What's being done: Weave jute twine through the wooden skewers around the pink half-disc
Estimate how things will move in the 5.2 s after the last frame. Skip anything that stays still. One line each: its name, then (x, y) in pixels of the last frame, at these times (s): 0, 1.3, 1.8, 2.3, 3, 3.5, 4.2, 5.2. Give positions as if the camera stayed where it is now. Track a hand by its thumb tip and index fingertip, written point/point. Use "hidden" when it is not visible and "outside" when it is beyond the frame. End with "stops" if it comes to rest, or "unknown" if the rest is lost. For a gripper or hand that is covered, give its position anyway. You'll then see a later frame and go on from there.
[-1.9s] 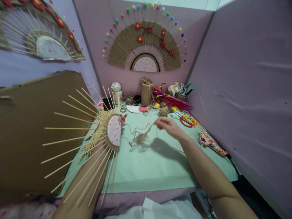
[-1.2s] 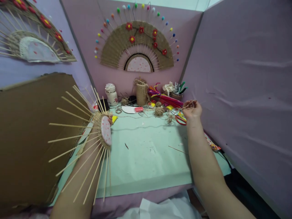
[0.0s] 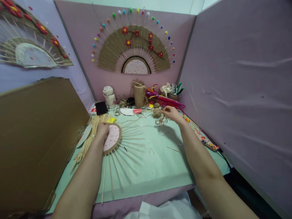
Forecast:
ball of jute twine: (157, 113) (157, 113) (157, 113) (157, 113) (157, 113) (157, 113) (154, 105) (129, 105)
loose strand of jute twine: (161, 120) (147, 119) (138, 121) (166, 117) (165, 120) (168, 120) (140, 135) (152, 124)
right hand: (160, 111)/(163, 113) (175, 112)/(179, 110) (149, 116)/(150, 117) (189, 97)/(187, 96) (136, 112)/(135, 113) unknown

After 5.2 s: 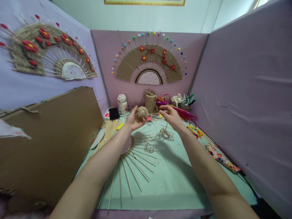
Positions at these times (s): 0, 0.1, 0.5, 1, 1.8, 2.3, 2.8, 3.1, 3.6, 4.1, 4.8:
pink half-disc fan with wooden skewers: (128, 145) (128, 145) (128, 145) (128, 145) (128, 145) (128, 145) (128, 145) (128, 145) (123, 144) (124, 145) (128, 135)
ball of jute twine: (142, 113) (142, 113) (146, 118) (134, 114) (112, 108) (151, 96) (175, 100) (171, 108) (168, 112) (165, 117) (165, 117)
loose strand of jute twine: (163, 133) (164, 133) (169, 134) (166, 138) (166, 136) (167, 133) (167, 133) (167, 133) (167, 133) (169, 133) (166, 140)
left hand: (138, 106)/(145, 110) (139, 108)/(145, 111) (143, 113)/(147, 117) (131, 112)/(135, 112) (107, 99)/(110, 103) (150, 90)/(152, 90) (162, 105)/(158, 103) (128, 112)/(127, 112) (124, 132)/(120, 130) (126, 133)/(122, 130) (129, 121)/(126, 114)
right hand: (160, 110)/(160, 109) (162, 109)/(162, 107) (178, 102)/(179, 100) (213, 103)/(222, 101) (215, 109)/(223, 107) (170, 111)/(171, 105) (170, 104)/(176, 95) (168, 109)/(175, 102) (154, 118)/(155, 113) (139, 136)/(137, 136) (151, 123)/(151, 124)

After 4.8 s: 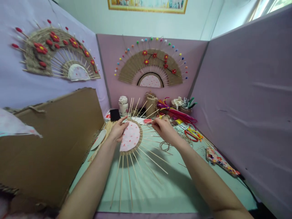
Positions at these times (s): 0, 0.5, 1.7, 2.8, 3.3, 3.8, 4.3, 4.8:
pink half-disc fan with wooden skewers: (130, 136) (130, 136) (130, 142) (133, 146) (132, 146) (142, 151) (139, 150) (143, 150)
loose strand of jute twine: (168, 142) (165, 141) (174, 133) (179, 137) (179, 137) (177, 137) (175, 137) (163, 131)
left hand: (131, 123)/(128, 116) (128, 120)/(123, 116) (128, 127)/(125, 123) (141, 132)/(143, 129) (142, 135)/(145, 130) (145, 137)/(144, 134) (143, 134)/(142, 130) (149, 135)/(148, 130)
right hand: (153, 126)/(152, 127) (158, 132)/(161, 130) (191, 121)/(192, 122) (149, 130)/(148, 126) (151, 133)/(150, 135) unknown

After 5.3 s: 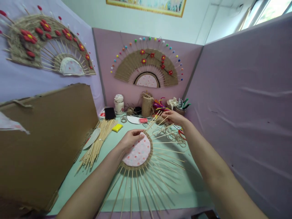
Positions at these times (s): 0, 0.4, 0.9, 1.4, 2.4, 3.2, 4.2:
pink half-disc fan with wooden skewers: (138, 151) (138, 151) (135, 143) (134, 142) (135, 154) stops
loose strand of jute twine: (170, 132) (171, 132) (166, 135) (160, 138) (160, 139) (161, 139) (164, 135)
left hand: (146, 135)/(146, 130) (147, 136)/(146, 131) (141, 129)/(140, 124) (137, 127)/(135, 120) (138, 135)/(140, 129) (140, 137)/(140, 134) (139, 136)/(139, 135)
right hand: (161, 115)/(162, 117) (161, 110)/(163, 113) (163, 120)/(167, 122) (157, 130)/(157, 131) (156, 137)/(155, 138) (158, 136)/(158, 136) (165, 123)/(164, 121)

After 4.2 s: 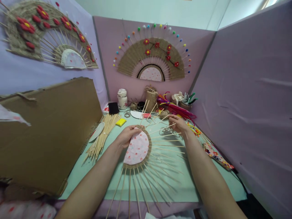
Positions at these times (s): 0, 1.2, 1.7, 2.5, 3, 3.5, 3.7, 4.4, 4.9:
pink half-disc fan with wooden skewers: (137, 147) (134, 139) (134, 141) (135, 145) (130, 135) (137, 138) (138, 138) (141, 139) (141, 142)
loose strand of jute twine: (168, 130) (163, 135) (164, 133) (168, 130) (166, 134) (173, 130) stops
left hand: (142, 131)/(142, 130) (131, 122)/(131, 117) (134, 124)/(132, 121) (138, 127)/(136, 124) (127, 119)/(124, 118) (132, 122)/(130, 120) (134, 123)/(131, 122) (139, 131)/(140, 127) (140, 130)/(140, 128)
right hand: (169, 119)/(168, 117) (159, 128)/(160, 128) (164, 124)/(163, 123) (175, 115)/(174, 115) (155, 130)/(154, 131) (148, 135)/(146, 124) (145, 134)/(145, 124) (146, 128)/(146, 126) (147, 128)/(146, 127)

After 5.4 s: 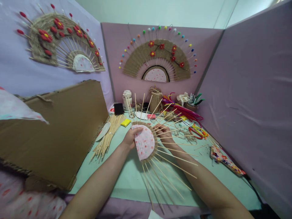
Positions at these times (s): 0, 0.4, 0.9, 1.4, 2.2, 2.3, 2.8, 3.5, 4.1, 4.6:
pink half-disc fan with wooden skewers: (145, 142) (144, 141) (143, 142) (145, 143) (143, 141) (142, 140) (140, 136) (144, 139) (147, 138) (146, 137)
loose strand of jute twine: (180, 133) (181, 133) (172, 132) (172, 132) (172, 132) (173, 133) (182, 132) stops
left hand: (144, 128)/(145, 128) (143, 128)/(145, 127) (144, 129)/(145, 128) (145, 130)/(147, 130) (143, 129)/(144, 128) (141, 127)/(143, 127) (137, 123)/(138, 123) (141, 125)/(141, 125) (144, 127)/(145, 127) (144, 131)/(147, 126)
right hand: (154, 128)/(153, 129) (155, 129)/(154, 128) (175, 117)/(174, 119) (178, 116)/(175, 114) (182, 112)/(178, 116) (177, 113)/(176, 119) (155, 137)/(162, 141) (156, 129)/(156, 126) (152, 128)/(152, 126) (153, 127)/(154, 124)

